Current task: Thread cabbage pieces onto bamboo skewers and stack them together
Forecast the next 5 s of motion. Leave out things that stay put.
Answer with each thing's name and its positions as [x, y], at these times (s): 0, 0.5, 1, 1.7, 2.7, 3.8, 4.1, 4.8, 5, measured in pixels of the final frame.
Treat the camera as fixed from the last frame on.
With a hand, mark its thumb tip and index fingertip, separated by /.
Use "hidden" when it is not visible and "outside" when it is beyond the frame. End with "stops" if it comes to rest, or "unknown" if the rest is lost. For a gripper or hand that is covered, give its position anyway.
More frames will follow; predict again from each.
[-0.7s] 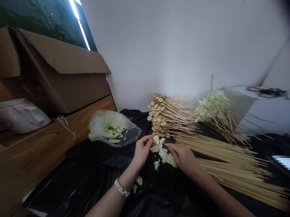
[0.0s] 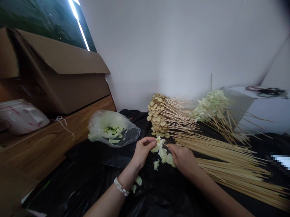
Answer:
curved cabbage piece: [162, 142] [163, 143] [166, 138] [164, 140] [160, 143] [161, 143] [165, 145] [158, 139] [157, 138]
pale green cabbage piece: [155, 149] [155, 149] [155, 149] [155, 148] [153, 138] [155, 140] [159, 142] [153, 134] [152, 135]
left hand: [158, 142]/[156, 140] [159, 143]/[158, 142] [154, 140]/[155, 139] [153, 149]/[154, 144] [155, 141]/[152, 137] [159, 143]/[156, 140] [163, 146]/[161, 143] [153, 136]/[158, 138] [153, 137]/[157, 136]

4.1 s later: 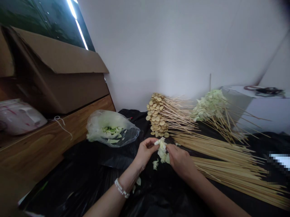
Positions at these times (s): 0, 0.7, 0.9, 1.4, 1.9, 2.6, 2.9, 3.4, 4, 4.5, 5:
bamboo skewer: [165, 145] [162, 142] [161, 143] [161, 143] [158, 144] [158, 145] [165, 137] [165, 137] [160, 142] [159, 144] [159, 145]
curved cabbage piece: [164, 145] [157, 139] [156, 138] [157, 138] [152, 138] [153, 140] [160, 132] [160, 132] [156, 139] [154, 141] [154, 141]
pale folded cabbage piece: [161, 143] [155, 137] [155, 136] [155, 135] [150, 135] [150, 136] [156, 128] [157, 128] [152, 136] [150, 138] [150, 138]
pale green cabbage piece: [158, 142] [152, 134] [150, 135] [151, 135] [146, 136] [145, 137] [153, 128] [152, 129] [147, 137] [146, 140] [146, 140]
small cabbage scrap: [155, 164] [155, 164] [155, 164] [155, 164] [155, 164] [155, 164] [155, 164] [156, 164] [143, 132] stops
left hand: [162, 146]/[160, 143] [152, 136]/[157, 138] [152, 137]/[156, 136] [154, 138]/[156, 136] [152, 139]/[148, 130] [154, 142]/[152, 131] [159, 145]/[156, 141] [158, 167]/[157, 165] [143, 133]/[141, 131] stops
right hand: [169, 150]/[166, 151] [169, 148]/[165, 149] [168, 149]/[165, 152] [166, 150]/[164, 153] [166, 151]/[162, 153] [165, 151]/[164, 158] [170, 143]/[167, 147] [170, 143]/[168, 146] [167, 148]/[165, 152] [166, 149]/[164, 154] [166, 149]/[164, 154]

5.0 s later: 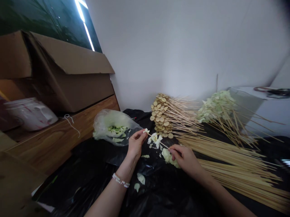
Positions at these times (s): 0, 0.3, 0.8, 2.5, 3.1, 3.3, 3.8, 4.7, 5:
bamboo skewer: [164, 145] [163, 146] [163, 145] [240, 85] [238, 95] [238, 98] hidden hidden hidden
bamboo skewer: hidden hidden hidden hidden hidden hidden hidden [178, 148] [171, 144]
thick cabbage piece: [166, 154] [166, 154] [166, 154] [166, 154] [166, 154] [166, 154] [166, 154] [161, 142] [162, 141]
left hand: [148, 133]/[145, 131] [148, 133]/[147, 131] [150, 136]/[151, 133] [154, 136]/[153, 135] [155, 136]/[153, 135] [155, 136]/[154, 135] [164, 147]/[165, 148] [163, 144]/[159, 141] [163, 144]/[161, 141]
right hand: [170, 150]/[168, 155] [169, 150]/[168, 157] [169, 151]/[168, 157] [246, 93]/[241, 89] unknown

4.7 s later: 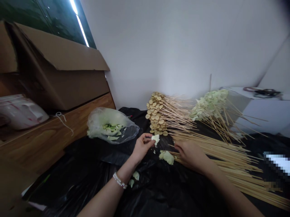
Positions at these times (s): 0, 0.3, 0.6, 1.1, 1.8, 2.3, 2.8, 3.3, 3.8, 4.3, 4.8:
bamboo skewer: [172, 145] [165, 141] [163, 142] [164, 143] [164, 145] [165, 146] [165, 145] [174, 138] [174, 137] [170, 138] [161, 140]
thick cabbage piece: [155, 139] [156, 138] [156, 139] [157, 139] [159, 141] [163, 143] [161, 142] [171, 134] [171, 133] [168, 136] [164, 141]
broad cabbage leaf piece: [168, 157] [168, 157] [168, 157] [168, 157] [168, 157] [168, 157] [168, 157] [169, 160] [168, 151] [151, 135] [152, 134]
left hand: [157, 141]/[153, 138] [157, 141]/[155, 139] [157, 142]/[154, 139] [158, 143]/[156, 141] [159, 145]/[161, 142] [162, 149]/[165, 146] [161, 147]/[163, 144] [171, 165]/[172, 156] [165, 154]/[166, 153] [150, 135]/[148, 137] [151, 135]/[150, 133]
right hand: [177, 145]/[177, 150] [171, 144]/[167, 142] [171, 147]/[165, 142] [171, 148]/[165, 143] [172, 153]/[167, 149] [169, 151]/[166, 150] [170, 151]/[166, 149] [178, 141]/[176, 140] [177, 140]/[175, 139] [174, 142]/[171, 142] [172, 147]/[168, 146]

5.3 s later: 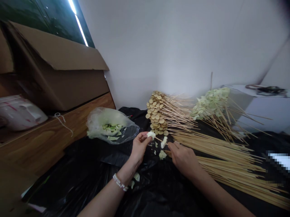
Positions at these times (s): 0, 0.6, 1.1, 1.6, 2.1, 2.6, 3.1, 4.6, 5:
bamboo skewer: [161, 140] [161, 140] [166, 145] [170, 140] [171, 140] [167, 143] [166, 145] [167, 145] [166, 147]
thick cabbage piece: [164, 142] [164, 142] [162, 145] [167, 139] [168, 138] [165, 141] [163, 143] [164, 144] [163, 146]
broad cabbage leaf piece: [151, 134] [153, 136] [159, 141] [164, 135] [164, 135] [160, 139] [159, 142] stops
small cabbage leaf piece: [162, 155] [162, 155] [162, 155] [162, 154] [161, 147] [150, 137] [151, 136] [155, 138] [155, 139]
left hand: [153, 137]/[150, 135] [155, 139]/[152, 136] [160, 144]/[158, 140] [165, 158]/[162, 154] [161, 148]/[160, 142] [149, 136]/[146, 132] [150, 136]/[147, 132] [154, 139]/[153, 138] [155, 139]/[154, 139]
right hand: [173, 149]/[168, 148] [173, 149]/[168, 147] [172, 149]/[169, 150] [176, 144]/[173, 145] [175, 143]/[173, 143] [172, 147]/[169, 146] [171, 149]/[167, 148] [170, 149]/[168, 152] [171, 150]/[168, 154]

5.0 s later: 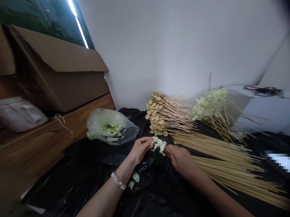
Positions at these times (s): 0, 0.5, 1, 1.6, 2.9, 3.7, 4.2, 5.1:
bamboo skewer: [165, 148] [166, 148] [172, 140] [167, 145] [170, 142] [167, 144] [167, 145] [163, 142]
thick cabbage piece: [163, 147] [163, 147] [169, 138] [165, 144] [168, 141] [165, 143] [165, 144] [156, 137]
broad cabbage leaf piece: [159, 143] [160, 143] [167, 136] [162, 141] [165, 138] [162, 140] [162, 141] [153, 133]
small cabbage leaf piece: [155, 140] [157, 142] [164, 135] [159, 141] [162, 138] [160, 140] [159, 141] [150, 133]
thin cabbage strip: hidden hidden [141, 155] hidden [154, 136] [155, 137] [157, 139] [148, 132]
left hand: [154, 140]/[153, 139] [157, 142]/[155, 142] [148, 135]/[147, 135] [145, 156]/[146, 157] [153, 135]/[154, 135] [153, 135]/[155, 135] [157, 138]/[156, 137] [155, 136]/[153, 131]
right hand: [170, 150]/[167, 155] [170, 151]/[167, 156] [174, 143]/[172, 145] [170, 148]/[168, 149] [173, 145]/[170, 145] [172, 148]/[168, 148] [172, 149]/[168, 151] [170, 147]/[168, 151]

